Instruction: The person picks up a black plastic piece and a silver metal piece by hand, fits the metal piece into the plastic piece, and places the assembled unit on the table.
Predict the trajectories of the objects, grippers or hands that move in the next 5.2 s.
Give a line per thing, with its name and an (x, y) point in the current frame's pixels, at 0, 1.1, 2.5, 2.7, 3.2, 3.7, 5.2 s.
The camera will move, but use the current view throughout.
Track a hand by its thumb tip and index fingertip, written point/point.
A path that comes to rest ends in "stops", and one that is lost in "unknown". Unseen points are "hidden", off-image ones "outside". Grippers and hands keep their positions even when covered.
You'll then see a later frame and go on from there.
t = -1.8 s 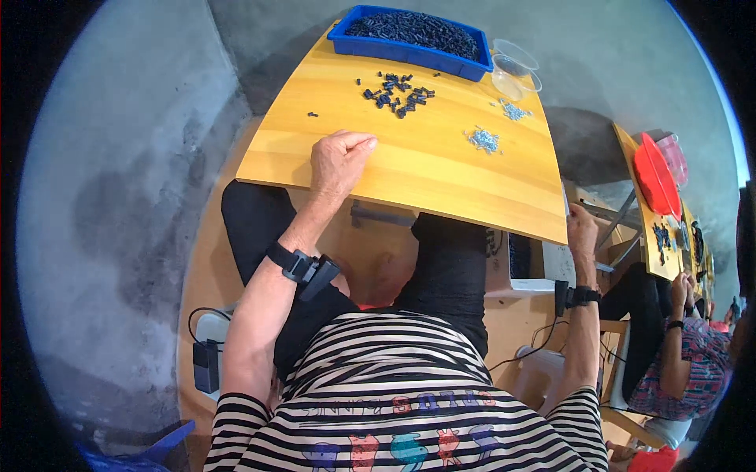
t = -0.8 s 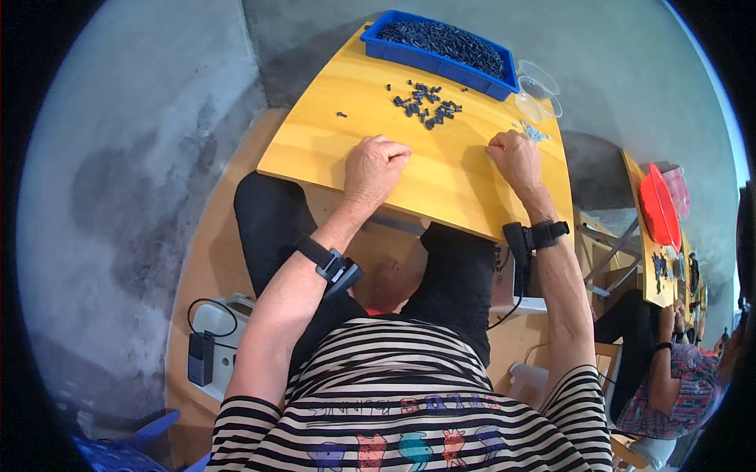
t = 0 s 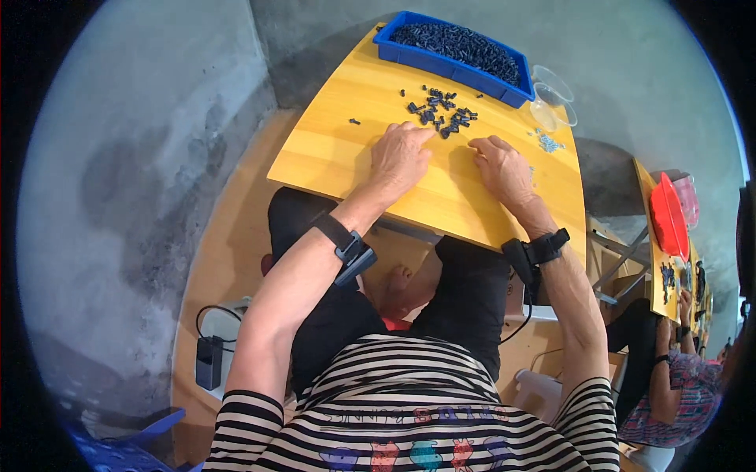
black plastic housing: hidden hidden (433, 157) (434, 178) (453, 219) (454, 221) (472, 237)
small silver metal spring: hidden (481, 164) hidden (483, 171) (473, 227) (489, 238) (497, 241)
left hand: (427, 152)/(431, 135) (438, 148)/(437, 143) (430, 160)/(433, 156) (430, 179)/(436, 173) (449, 228)/(458, 202) (441, 214)/(451, 197) (456, 241)/(461, 220)
right hand: (478, 157)/(475, 147) (507, 190)/(508, 180) (484, 163)/(486, 164) (490, 172)/(484, 174) (488, 221)/(472, 210) (506, 230)/(488, 220) (518, 238)/(492, 231)

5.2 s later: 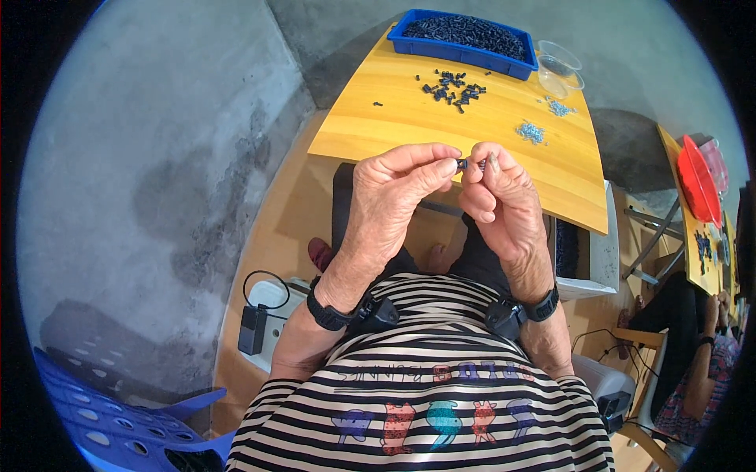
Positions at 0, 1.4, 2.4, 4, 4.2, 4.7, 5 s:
black plastic housing: (461, 164) (477, 167) (480, 172) (456, 176) (451, 175) (434, 170) (425, 168)
left hand: (446, 168)/(450, 152) (460, 173)/(464, 159) (471, 180)/(478, 166) (448, 181)/(461, 173) (450, 182)/(462, 173) (438, 179)/(450, 170) (414, 170)/(423, 165)
right hand: (499, 160)/(477, 157) (500, 155)/(482, 152) (489, 161)/(484, 163) (459, 191)/(465, 164) (459, 193)/(463, 169) (450, 190)/(453, 168) (440, 169)/(442, 144)

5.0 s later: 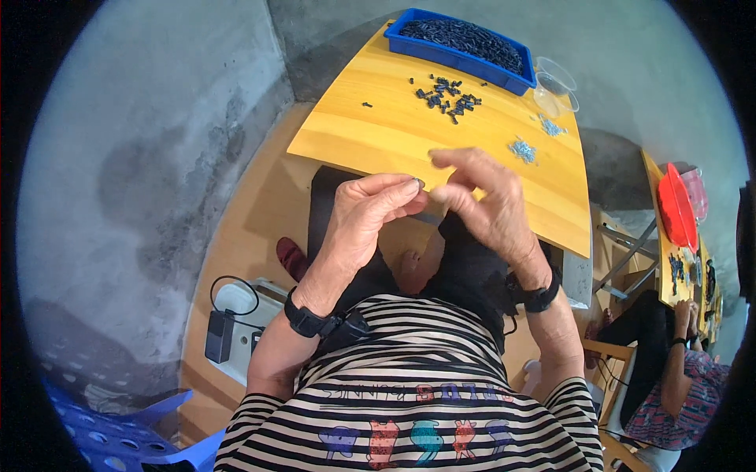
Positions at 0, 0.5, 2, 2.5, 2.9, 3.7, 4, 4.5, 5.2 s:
black plastic housing: (421, 184) (395, 193) (424, 222) (422, 221) (413, 213) (420, 211) (426, 216) (412, 198) (424, 211)
black plastic plunger: hidden hidden (434, 218) hidden hidden (430, 209) (433, 214) (414, 193) (426, 194)
left hand: (409, 185)/(417, 179) (389, 200)/(395, 192) (420, 237)/(419, 214) (421, 232)/(424, 211) (414, 223)/(417, 205) (413, 224)/(413, 210) (421, 226)/(421, 212) (404, 212)/(408, 197) (397, 200)/(416, 200)
right hand: (438, 187)/(442, 160) (456, 121)/(464, 122) (443, 219)/(437, 208) (449, 221)/(441, 214) (434, 216)/(430, 207) (436, 193)/(426, 201) (431, 200)/(423, 198) (414, 230)/(418, 188) (418, 224)/(427, 184)

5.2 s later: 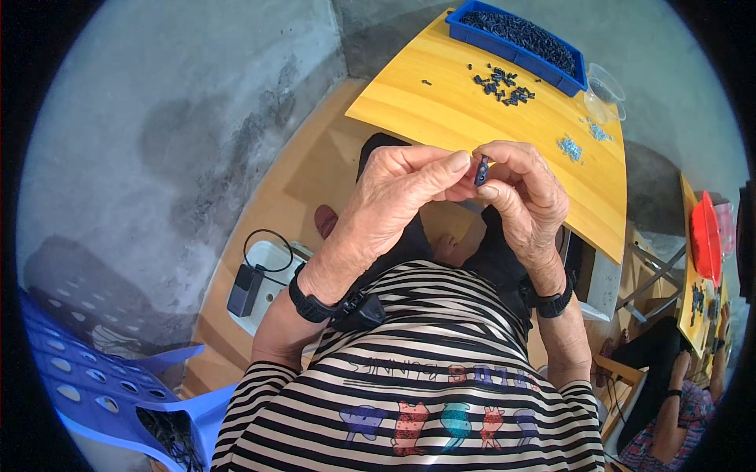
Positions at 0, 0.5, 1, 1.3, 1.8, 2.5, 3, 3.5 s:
black plastic housing: (481, 177) (479, 170) (476, 162) hidden hidden hidden hidden hidden
left hand: (459, 160)/(475, 165) (472, 180)/(479, 174) (471, 172)/(471, 164) (462, 169)/(464, 159) (464, 151)/(467, 144) (469, 151)/(467, 151) (475, 143)/(471, 144) (477, 138)/(474, 138)
right hand: (474, 188)/(486, 152) (467, 196)/(481, 157) (466, 188)/(488, 162) (460, 181)/(482, 171) (467, 158)/(482, 154) (469, 157)/(482, 154) (474, 150)/(488, 148) (473, 147)/(488, 147)

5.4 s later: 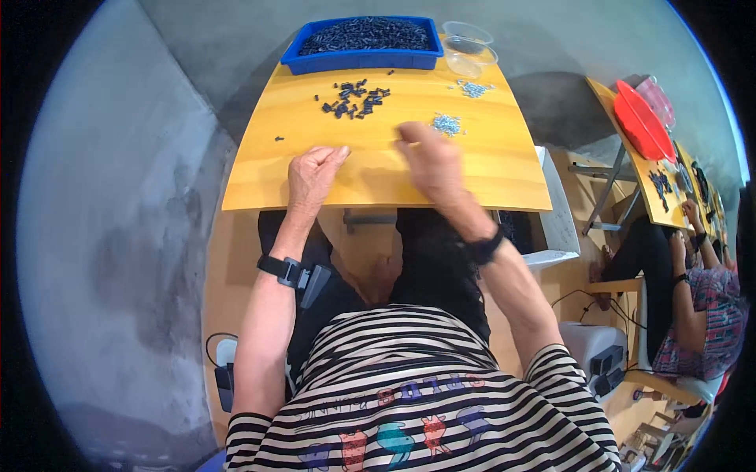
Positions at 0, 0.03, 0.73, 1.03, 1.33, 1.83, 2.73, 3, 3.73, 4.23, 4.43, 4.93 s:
black plastic housing: hidden hidden hidden hidden hidden hidden hidden hidden hidden (388, 162) (389, 169) (400, 177)
right hand: (399, 145)/(404, 134) (423, 141)/(427, 130) (564, 172)/(566, 163) (449, 107)/(447, 102) (378, 98)/(377, 97) (368, 100)/(367, 98) (391, 99)/(392, 97) (395, 104)/(399, 102) (387, 160)/(391, 155) (390, 174)/(395, 163) (387, 181)/(394, 169) (399, 185)/(404, 173)

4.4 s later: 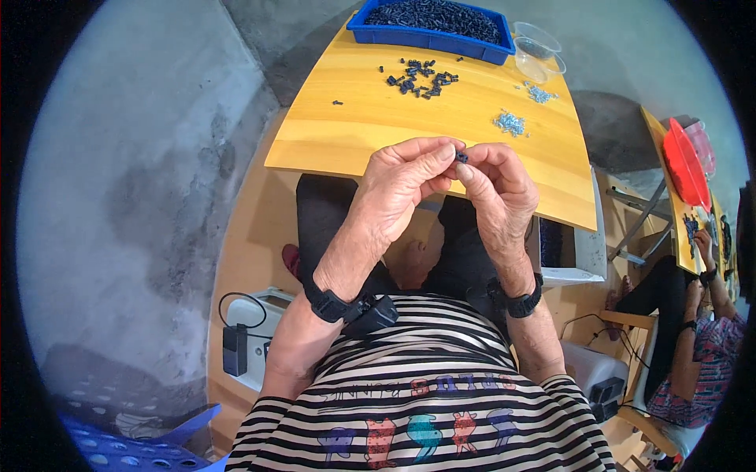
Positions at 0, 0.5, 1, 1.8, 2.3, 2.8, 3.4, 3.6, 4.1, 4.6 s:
black plastic housing: (462, 157) (474, 168) (462, 182) (463, 177) (456, 176) (456, 183) (455, 189) (455, 191) (450, 196) (449, 201)
small silver metal spring: hidden hidden hidden hidden hidden (474, 182) (463, 189) (463, 187) (459, 195) (458, 200)
left hand: (443, 150)/(454, 146) (459, 169)/(468, 161) (447, 181)/(459, 176) (456, 180)/(463, 174) (451, 184)/(456, 173) (447, 194)/(450, 179) unknown
right hand: (458, 169)/(466, 158) (472, 176)/(479, 165) (476, 185)/(479, 163) (527, 134)/(532, 134) (527, 153)/(525, 155) (489, 171)/(471, 175) (476, 180)/(460, 168) (470, 179)/(458, 165) (467, 185)/(454, 176) (468, 191)/(453, 187)

